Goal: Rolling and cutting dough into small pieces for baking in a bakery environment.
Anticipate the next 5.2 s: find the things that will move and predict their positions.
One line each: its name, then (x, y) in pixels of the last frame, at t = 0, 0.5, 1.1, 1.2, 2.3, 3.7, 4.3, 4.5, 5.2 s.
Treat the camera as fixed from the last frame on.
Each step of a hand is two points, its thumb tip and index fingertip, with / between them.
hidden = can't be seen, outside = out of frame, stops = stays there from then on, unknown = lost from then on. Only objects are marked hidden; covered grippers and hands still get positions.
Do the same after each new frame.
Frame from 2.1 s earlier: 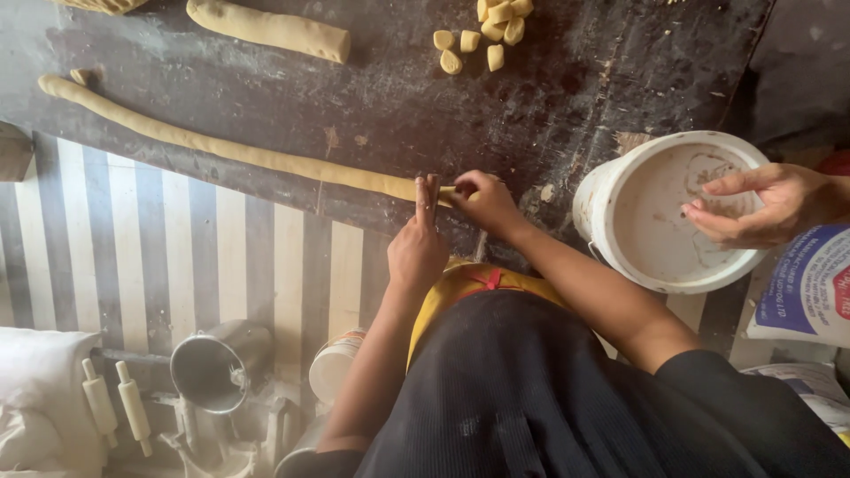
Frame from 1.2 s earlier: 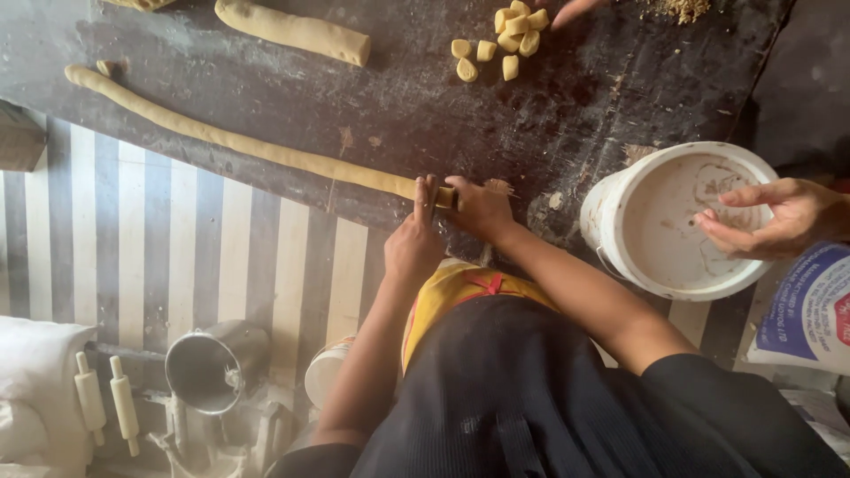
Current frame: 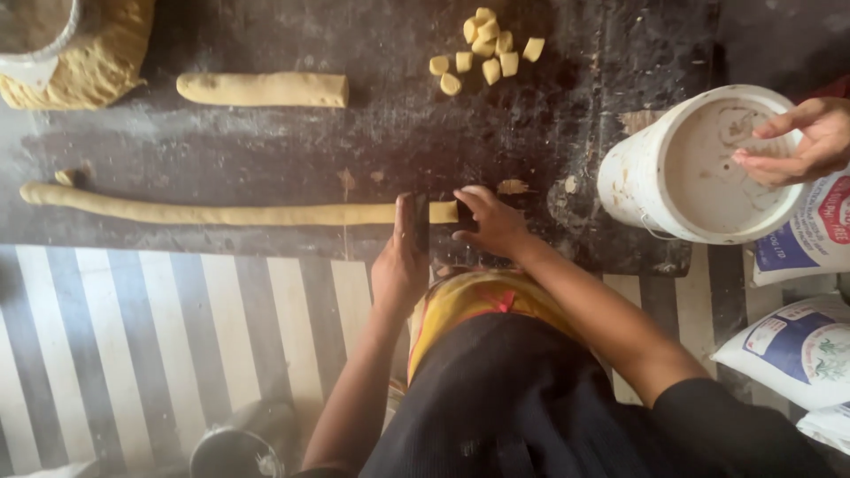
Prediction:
metal dough scraper with wooden handle: (418, 223) (444, 212) (430, 209) (435, 208) (406, 208) (380, 220) (373, 221) (362, 223) (370, 215)
handful of cut dough pieces: hidden hidden hidden hidden hidden (433, 204) (406, 214) (418, 212) (452, 203)
left hand: (419, 240)/(398, 198) (446, 241)/(432, 184) (438, 242)/(423, 186) (434, 234)/(422, 181) (413, 232)/(398, 183) (388, 254)/(370, 198) (381, 253)/(356, 199) (368, 260)/(347, 199) (378, 233)/(351, 188)
right hand: (451, 239)/(458, 192) (448, 213)/(441, 199) (437, 217)/(441, 193) (432, 214)/(438, 201) (477, 154)/(469, 166) (428, 212)/(425, 197) (394, 225)/(400, 206) (407, 207)/(400, 207) (447, 191)/(436, 201)

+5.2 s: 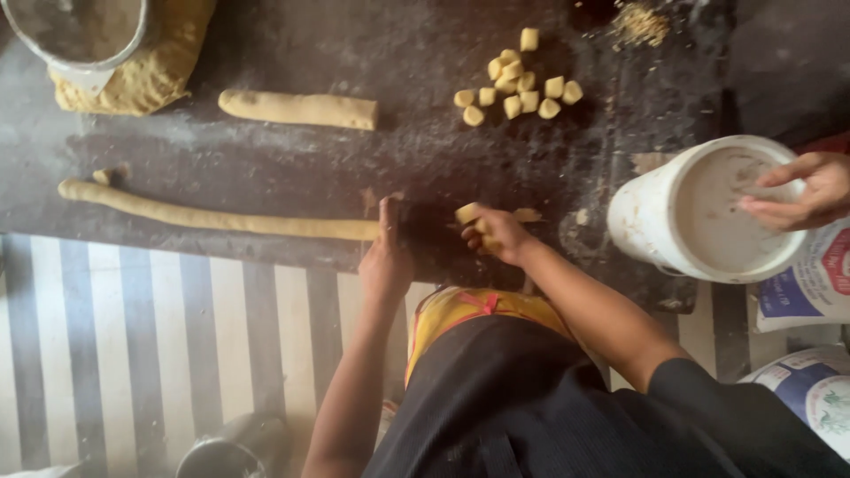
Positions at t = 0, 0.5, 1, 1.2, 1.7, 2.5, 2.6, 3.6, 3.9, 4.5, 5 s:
metal dough scraper with wooden handle: (397, 224) (396, 226) (375, 225) (370, 220) (384, 209) (359, 209) (339, 211) (354, 217) (343, 229) (347, 212) (325, 219)
handful of cut dough pieces: (473, 220) (563, 100) hidden hidden hidden hidden hidden hidden hidden hidden hidden
handful of cut dough pieces: hidden hidden hidden hidden hidden (388, 215) (397, 209) (535, 145) (569, 118) stops
left hand: (402, 242)/(383, 197) (397, 250)/(386, 201) (377, 244)/(356, 202) (372, 240)/(363, 197) (383, 241)/(372, 189) (360, 237)/(342, 184) (343, 244)/(326, 188) (362, 236)/(338, 195) (350, 239)/(321, 195) (349, 238)/(331, 188) (327, 253)/(316, 192)
right hand: (470, 209)/(457, 217) (582, 119)/(572, 103) (410, 239)/(412, 203) (392, 235)/(390, 208) (401, 224)/(401, 216) (380, 217)/(389, 209) (393, 214)/(396, 213) (556, 134)/(535, 134) (457, 185)/(457, 179) (356, 222)/(352, 200) (354, 218)/(360, 203)

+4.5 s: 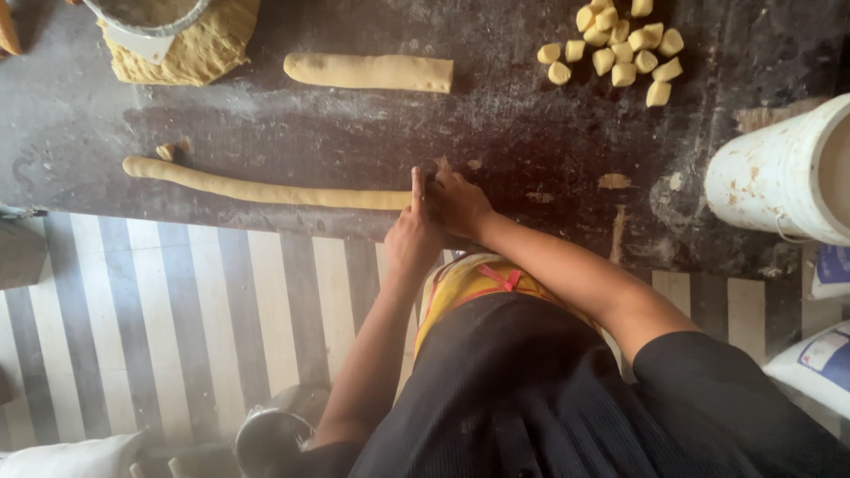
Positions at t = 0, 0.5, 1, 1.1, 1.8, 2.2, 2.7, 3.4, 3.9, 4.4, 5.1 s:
metal dough scraper with wooden handle: (426, 195) (409, 203) (391, 203) (389, 209) (422, 199) (412, 205) (413, 222) (355, 197) (354, 201) (360, 194) (344, 203)
handful of cut dough pieces: hidden (435, 193) (442, 190) (450, 194) (480, 199) (624, 159) hidden hidden hidden hidden hidden
left hand: (428, 222)/(411, 170) (410, 239)/(400, 175) (398, 235)/(381, 178) (396, 239)/(379, 182) (413, 209)/(393, 165) (417, 208)/(400, 171) (407, 229)/(388, 191) (354, 232)/(347, 171) (355, 239)/(344, 182) (360, 223)/(343, 168) (343, 232)/(325, 173)
right hand: (428, 204)/(424, 181) (427, 200)/(430, 184) (437, 195)/(437, 192) (441, 191)/(436, 191) (474, 187)/(462, 191) (649, 137)/(645, 114) (549, 199)/(539, 190) (379, 211)/(374, 185) (379, 204)/(386, 187) (364, 203)/(372, 185) (349, 209)/(361, 180)

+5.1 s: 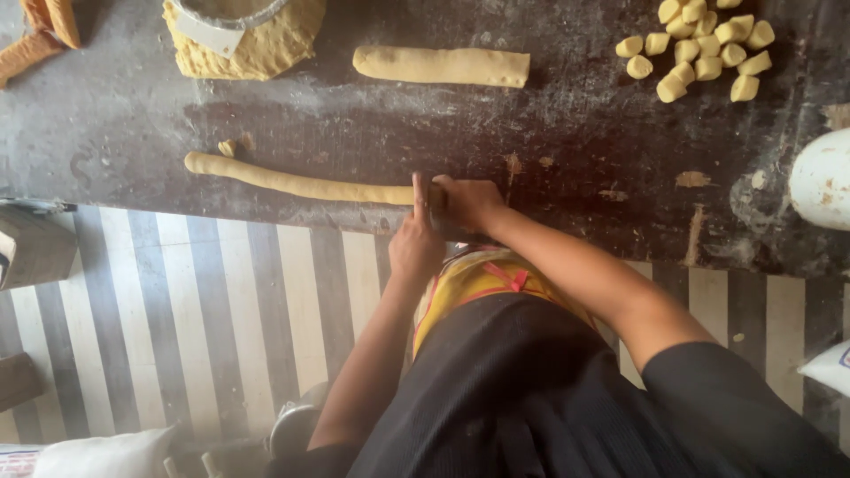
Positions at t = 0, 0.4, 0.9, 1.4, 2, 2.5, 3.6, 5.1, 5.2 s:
metal dough scraper with wooden handle: (430, 203) (443, 205) (440, 203) (417, 191) (425, 181) (405, 188) (402, 178) (413, 190) (394, 157)
left hand: (426, 233)/(413, 173) (433, 229)/(432, 172) (438, 226)/(440, 178) (416, 210)/(416, 165) (425, 213)/(413, 161) (408, 221)/(398, 163) (417, 195)/(382, 150) (416, 203)/(424, 160) (396, 191)/(377, 141)
right hand: (427, 209)/(436, 180) (517, 186)/(499, 195) (725, 147)/(719, 133) (438, 207)/(437, 168) (434, 186)/(438, 185) (417, 197)/(423, 171) (413, 194)/(421, 183) (604, 155)/(603, 145) (518, 152)/(515, 147)

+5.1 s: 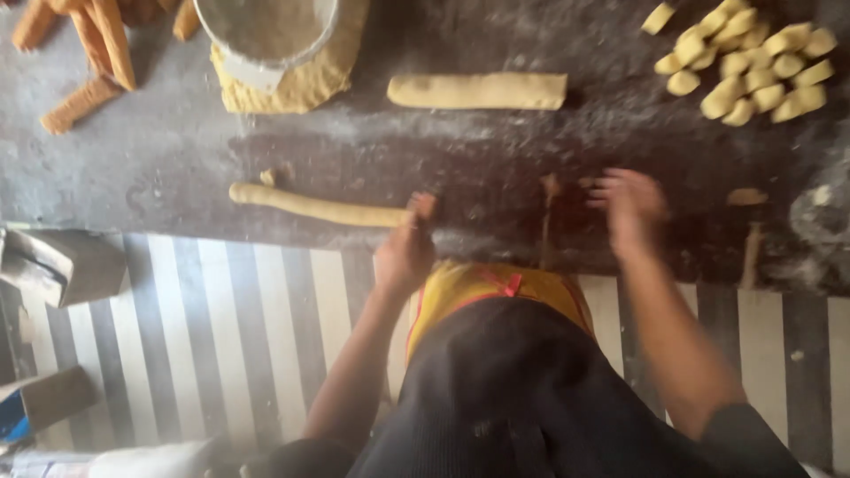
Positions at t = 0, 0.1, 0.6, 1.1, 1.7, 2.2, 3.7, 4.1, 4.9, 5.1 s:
metal dough scraper with wooden handle: (421, 223) (399, 195) (381, 202) (356, 197) (363, 199) (359, 207) (330, 205) (344, 193) (335, 184) (310, 202)
left hand: (425, 236)/(431, 194) (404, 226)/(383, 182) (389, 240)/(381, 181) (371, 235)/(350, 181) (377, 232)/(359, 181) (368, 244)/(357, 189) (341, 234)/(329, 187) (367, 219)/(348, 169) (359, 210)/(333, 158) (329, 235)/(308, 182)
right hand: (614, 180)/(612, 169) (525, 179)/(522, 174) (408, 218)/(399, 192) (416, 205)/(417, 193) (398, 212)/(402, 200) (373, 214)/(385, 195) (371, 219)/(370, 192) (370, 210)/(371, 194) (363, 206)/(370, 198) (374, 199)/(378, 198)

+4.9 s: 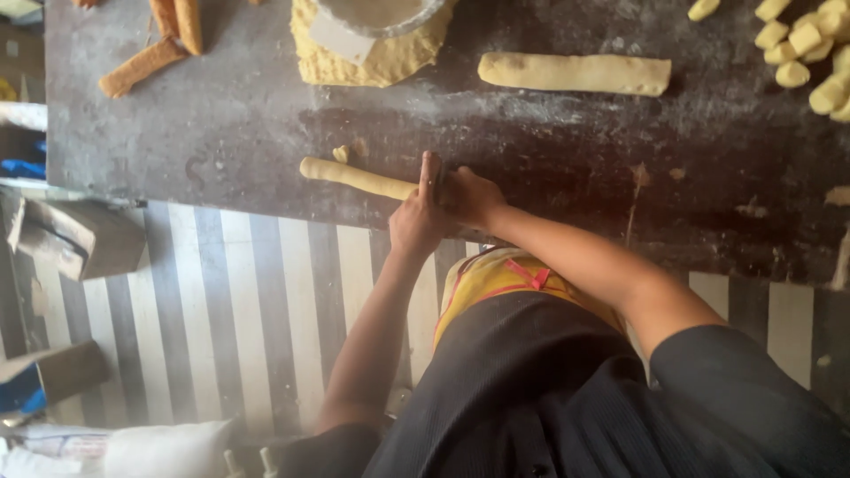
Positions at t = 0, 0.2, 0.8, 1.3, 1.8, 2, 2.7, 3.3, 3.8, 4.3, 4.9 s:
long thin dough rope: (361, 179) (361, 179) (361, 179) (361, 179) (361, 179) (361, 179) (361, 179) (361, 179) (360, 204) (504, 244) (574, 214)
metal dough scraper with wooden handle: (433, 181) (413, 198) (421, 185) (425, 195) (456, 191) (453, 225) (310, 269) (259, 215) (259, 206) stops
small dough scrap: (341, 154) (341, 154) (341, 154) (341, 154) (341, 154) (341, 154) (313, 172) hidden hidden hidden hidden
handful of cut dough pieces: hidden (461, 191) (565, 187) (667, 183) hidden hidden hidden hidden hidden hidden hidden
left hand: (441, 207)/(422, 153) (413, 232)/(401, 176) (430, 201)/(406, 157) (425, 207)/(447, 165) (461, 220)/(460, 211) (460, 252)/(459, 231) (303, 277)/(281, 269) (252, 221)/(221, 219) (344, 218)/(336, 171) (466, 249)/(467, 235) (563, 185)/(540, 147)
right hand: (438, 202)/(443, 195) (454, 196)/(453, 195) (427, 201)/(437, 187) (690, 167)/(657, 160) (740, 135)/(701, 124) (613, 185)/(590, 177) (327, 183)/(318, 183) (396, 128)/(386, 76) (392, 230)/(380, 196) (540, 261)/(532, 236) (577, 223)/(600, 175)

